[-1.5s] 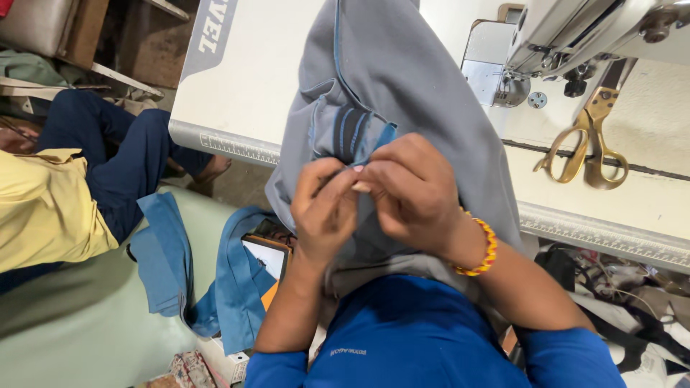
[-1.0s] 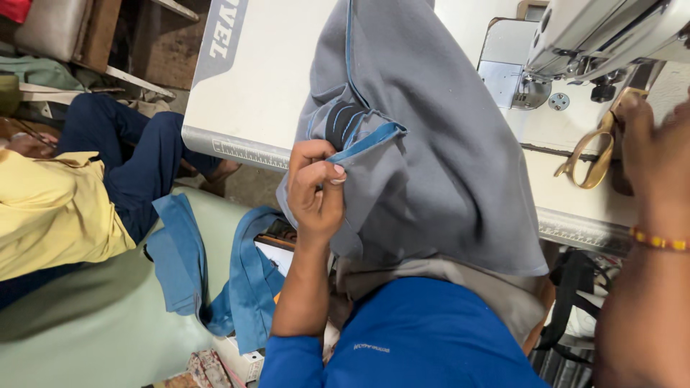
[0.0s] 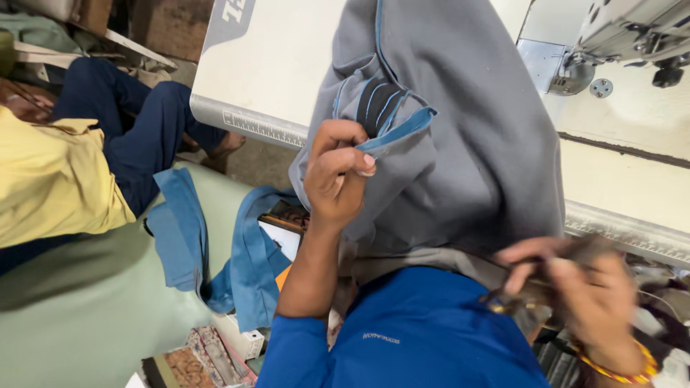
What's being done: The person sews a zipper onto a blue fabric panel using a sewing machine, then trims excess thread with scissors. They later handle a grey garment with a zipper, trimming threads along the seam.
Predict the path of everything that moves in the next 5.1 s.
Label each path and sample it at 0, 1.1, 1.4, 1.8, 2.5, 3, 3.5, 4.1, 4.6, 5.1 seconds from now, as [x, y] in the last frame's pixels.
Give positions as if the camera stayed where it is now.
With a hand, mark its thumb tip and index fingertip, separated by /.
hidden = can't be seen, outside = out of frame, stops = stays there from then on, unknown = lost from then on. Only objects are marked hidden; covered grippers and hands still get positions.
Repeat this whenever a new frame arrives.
grey zippered garment with blue trim: [437, 129] [438, 118] [439, 117] [442, 116] [445, 125] [442, 121] [443, 128] [439, 126] stops
brass-handled scissors: [539, 282] [403, 194] [417, 193] [423, 202] [509, 214] [501, 241] [507, 272] [502, 241] [537, 330] [541, 223]
left hand: [371, 154]/[365, 156] [371, 176]/[367, 183] [369, 176]/[361, 180] [365, 217]/[350, 166] [390, 188]/[383, 181] [427, 191]/[424, 187] [461, 215]/[472, 211] [466, 216]/[475, 213] [459, 207]/[467, 210] [442, 205]/[448, 204]
right hand: [560, 259]/[543, 265] [396, 212]/[411, 215] [410, 212]/[406, 213] [403, 220]/[400, 218] [464, 213]/[459, 215] [483, 247]/[465, 249] [473, 250]/[470, 252] [480, 242]/[480, 246] [504, 238]/[511, 232] [512, 212]/[517, 204]

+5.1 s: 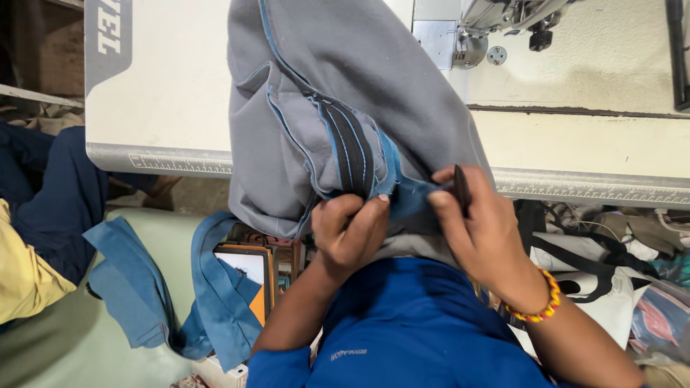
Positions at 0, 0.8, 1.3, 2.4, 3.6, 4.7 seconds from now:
grey zippered garment with blue trim: [350, 121] [351, 118] [349, 116] [349, 117] [352, 115] [365, 129]
brass-handled scissors: [464, 199] [450, 276] [451, 284] [436, 287] [434, 286] [455, 246]
left hand: [379, 199]/[382, 198] [395, 201]/[398, 207] [400, 200]/[403, 206] [400, 195]/[397, 202] [394, 190]/[389, 196] [356, 189]/[362, 180]
right hand: [442, 191]/[446, 182] [410, 215]/[408, 222] [414, 208]/[414, 220] [408, 203]/[401, 231] [413, 198]/[402, 224] [414, 187]/[418, 183]

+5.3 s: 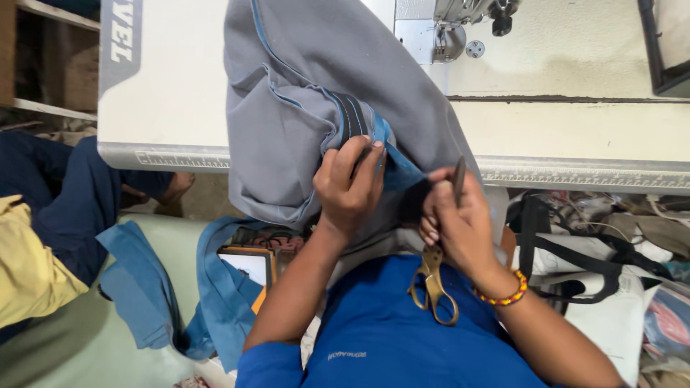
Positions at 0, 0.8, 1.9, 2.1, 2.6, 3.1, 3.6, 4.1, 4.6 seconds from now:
grey zippered garment with blue trim: [345, 119] [340, 125] [337, 118] [338, 118] [338, 116] [339, 116] [334, 116] [341, 129] [351, 139]
brass-handled scissors: [434, 253] [443, 243] [439, 267] [440, 264] [450, 261] [453, 266] [454, 242] [403, 189] [391, 216]
left hand: [381, 146]/[378, 143] [402, 144]/[399, 147] [404, 150]/[401, 150] [404, 149]/[402, 149] [403, 147]/[401, 149] [401, 147]/[401, 149] [374, 151]/[370, 156] [406, 297]/[401, 280] [357, 205]/[361, 196]
right hand: [442, 182]/[431, 178] [412, 188]/[418, 200] [409, 172]/[425, 174] [408, 175]/[423, 185] [406, 174]/[422, 191] [408, 167]/[424, 175] [410, 149]/[426, 151] [378, 191]/[394, 189] [375, 218]/[386, 218]

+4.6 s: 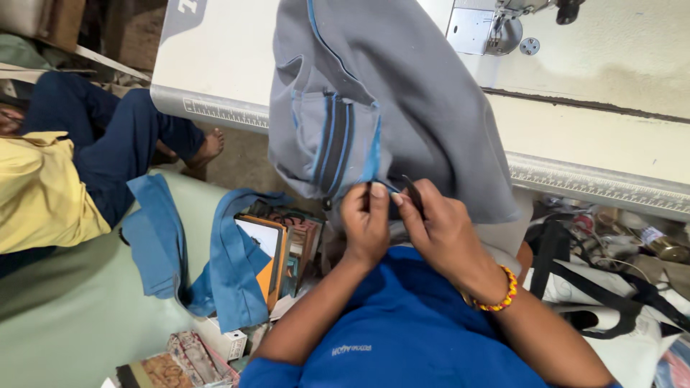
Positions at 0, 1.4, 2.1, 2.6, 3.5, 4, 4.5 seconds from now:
grey zippered garment with blue trim: [388, 119] [391, 65] [398, 51] [390, 71] [389, 76] stops
brass-handled scissors: [415, 199] [440, 234] [430, 196] [426, 132] [427, 112] [421, 114] [436, 144]
left hand: [382, 185]/[386, 179] [423, 71]/[423, 57] [431, 95]/[429, 95] [394, 116]/[400, 115] [388, 122]/[393, 114] [374, 119]/[358, 111] [349, 118]/[366, 114]
right hand: [399, 198]/[409, 201] [460, 166]/[441, 174] [426, 176]/[422, 177] [410, 135]/[422, 142] [419, 119]/[426, 125] [411, 124]/[420, 138] [413, 126]/[416, 143]

